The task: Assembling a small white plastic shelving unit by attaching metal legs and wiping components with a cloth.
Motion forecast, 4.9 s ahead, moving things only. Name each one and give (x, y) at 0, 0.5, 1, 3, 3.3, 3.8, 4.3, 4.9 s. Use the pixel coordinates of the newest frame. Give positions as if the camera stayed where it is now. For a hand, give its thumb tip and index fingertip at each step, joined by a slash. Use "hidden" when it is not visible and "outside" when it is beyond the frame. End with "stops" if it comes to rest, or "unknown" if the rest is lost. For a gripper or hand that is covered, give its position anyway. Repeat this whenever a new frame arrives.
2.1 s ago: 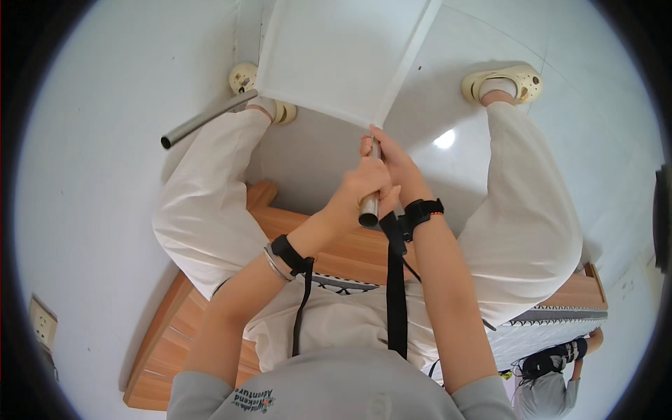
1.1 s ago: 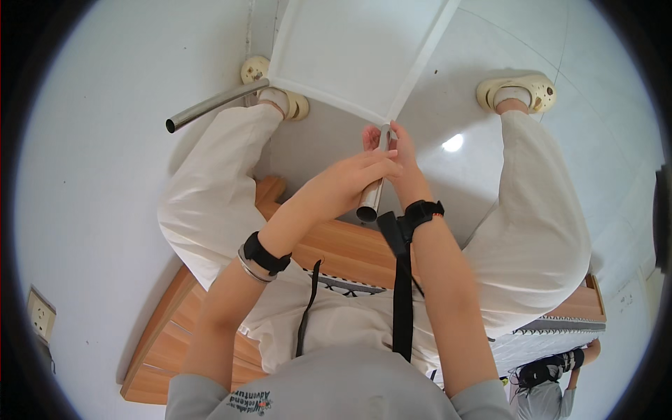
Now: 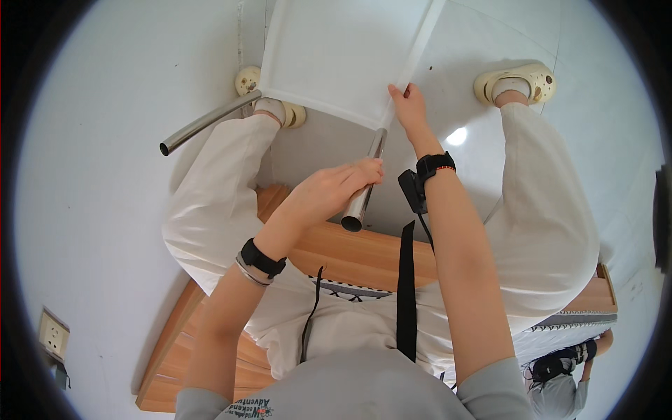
white plastic shelf with metal legs and casters: (346, 50) (348, 51) (344, 52) (393, 33) (406, 23) (392, 18) (391, 16) (401, 22)
left hand: (361, 194)/(376, 181) (364, 190)/(376, 180) (372, 190)/(384, 172) (307, 200)/(303, 181) (298, 173)/(294, 152) (289, 114)/(290, 124) (289, 108)/(297, 118) (271, 189)/(253, 154)
right hand: (389, 86)/(397, 93) (400, 91)/(402, 98) (388, 132)/(383, 137) (397, 96)/(402, 98) (405, 86)/(407, 91) (370, 107)/(370, 107) (345, 109)/(346, 111) (513, 253)/(506, 231)

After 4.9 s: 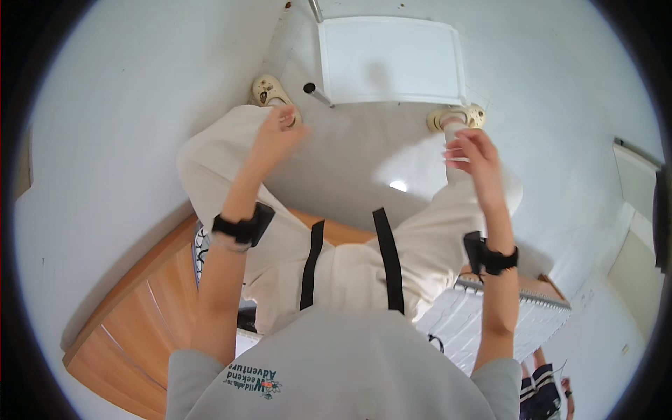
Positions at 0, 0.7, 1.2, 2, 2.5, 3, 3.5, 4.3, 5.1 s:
white plastic shelf with metal legs and casters: (392, 60) (392, 60) (392, 60) (392, 60) (391, 59) (378, 64) (359, 75) (359, 85) (359, 85)
steel tube: hidden (425, 333) (421, 342) (484, 330) (514, 318) (505, 298) (490, 153) (444, 138) (430, 140)
left hand: (306, 127)/(292, 107) (213, 215)/(211, 200) (217, 218)/(215, 205) (271, 128)/(265, 100) (310, 93)/(309, 86) (280, 94)/(280, 89) (247, 92)/(245, 80) (373, 173)/(375, 166) (374, 171)/(376, 165)
right hand: (463, 138)/(457, 135) (437, 322)/(439, 324) (421, 333)/(427, 332) (495, 316)/(500, 316) (517, 323)/(529, 318) (510, 303)/(525, 298) (519, 169)/(536, 162) (458, 145)/(466, 138) (446, 151)/(451, 139)

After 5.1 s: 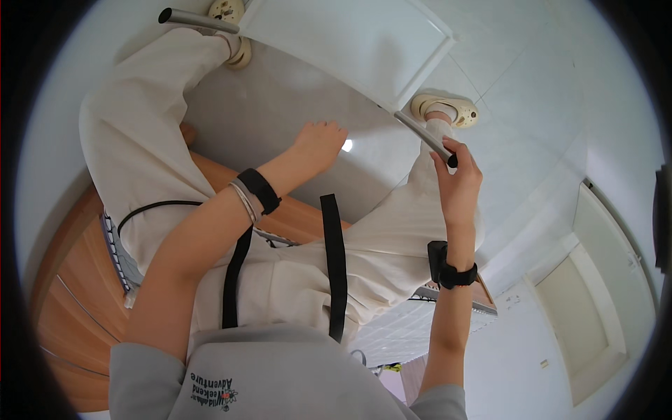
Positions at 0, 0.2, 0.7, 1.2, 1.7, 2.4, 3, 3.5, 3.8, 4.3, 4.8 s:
white plastic shelf with metal legs and casters: (352, 37) (352, 37) (352, 37) (352, 37) (346, 30) (353, 40) (359, 49) (357, 50) (362, 49) (358, 30) (351, 26)
steel tube: (426, 136) (422, 136) (424, 134) (429, 140) (431, 141) (460, 119) (475, 128) (475, 129) (482, 131) (473, 136) (467, 134)
left hand: (331, 147)/(334, 139) (332, 144)/(336, 138) (335, 144)/(338, 137) (269, 69)/(275, 41) (192, 19)/(186, 6) (209, 108)/(208, 90) (246, 134)/(245, 123) (245, 147)/(242, 131) (238, 144)/(242, 133) (199, 86)/(204, 71) (336, 101)/(345, 80)
right hand: (437, 153)/(448, 142) (440, 158)/(446, 147) (440, 147)/(451, 143) (446, 145)/(453, 135) (448, 145)/(453, 134) (476, 123)/(475, 112) (495, 138)/(497, 133) (495, 139)/(494, 135) (474, 127)/(474, 125) (451, 122)/(454, 120) (436, 117)/(441, 111)

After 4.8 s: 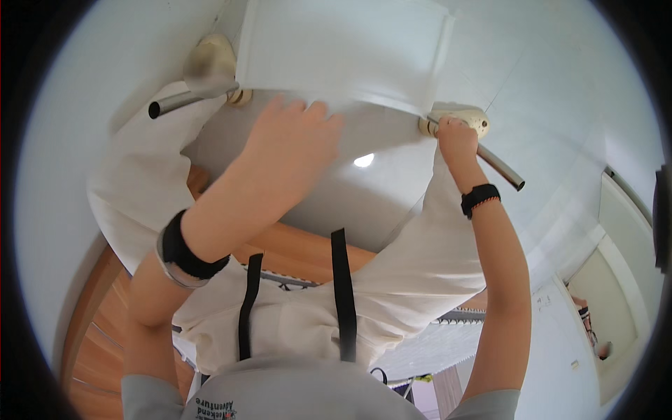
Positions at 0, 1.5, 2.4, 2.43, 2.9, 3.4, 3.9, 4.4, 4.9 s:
left hand: (319, 147)/(326, 121) (179, 314)/(174, 302) unknown
right hand: (445, 133)/(450, 126) (411, 244)/(411, 232) (495, 382)/(503, 377) (493, 386)/(501, 381) outside outside (443, 120)/(442, 112) (446, 131)/(449, 127) (441, 131)/(445, 132)

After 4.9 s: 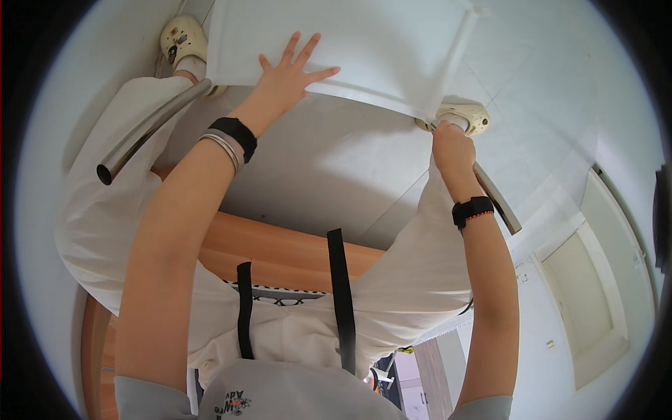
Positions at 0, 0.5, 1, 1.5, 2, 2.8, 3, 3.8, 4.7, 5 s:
white plastic shelf with metal legs and casters: (336, 37) (338, 35) (336, 36) (335, 37) (333, 38) (329, 39) (344, 38) (357, 46) (427, 314) (409, 210)
steel tube: (480, 175) (480, 175) (482, 174) (486, 169) (487, 171) (503, 174) (537, 209) (375, 317) (372, 388) (372, 388)
right hand: (439, 136)/(444, 137) (438, 130)/(445, 133) (438, 128)/(445, 134) (447, 135)/(455, 130) (454, 135)/(458, 136) (470, 145)/(485, 145) (521, 194)/(529, 200) (374, 320)/(376, 318) (367, 257)/(386, 236) (330, 209)/(348, 182)

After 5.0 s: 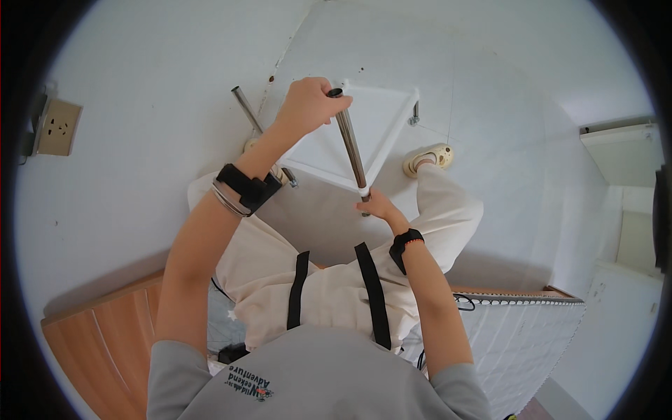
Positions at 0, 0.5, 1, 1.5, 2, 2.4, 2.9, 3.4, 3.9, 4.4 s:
white plastic shelf with metal legs and casters: (352, 133) (337, 130) (327, 127) (335, 143) (348, 148) (343, 142) (337, 149) (335, 151) (344, 135) (348, 131)
left hand: (350, 101)/(329, 107) (289, 97)/(272, 89) (297, 177)/(286, 159) (309, 193)/(307, 173) (326, 170)/(331, 155) (320, 169)/(323, 153) (312, 174)/(318, 160) (316, 181)/(316, 168) (357, 138)/(345, 128) (367, 131)/(353, 128)
right hand: (353, 206)/(362, 197) (356, 164)/(364, 163) (351, 145)/(362, 143) (358, 153)/(369, 156) (415, 167)/(417, 162) (407, 162)/(409, 154) (394, 164)/(392, 159) (394, 167)/(394, 160) (383, 172)/(385, 165) (397, 159)/(385, 163)

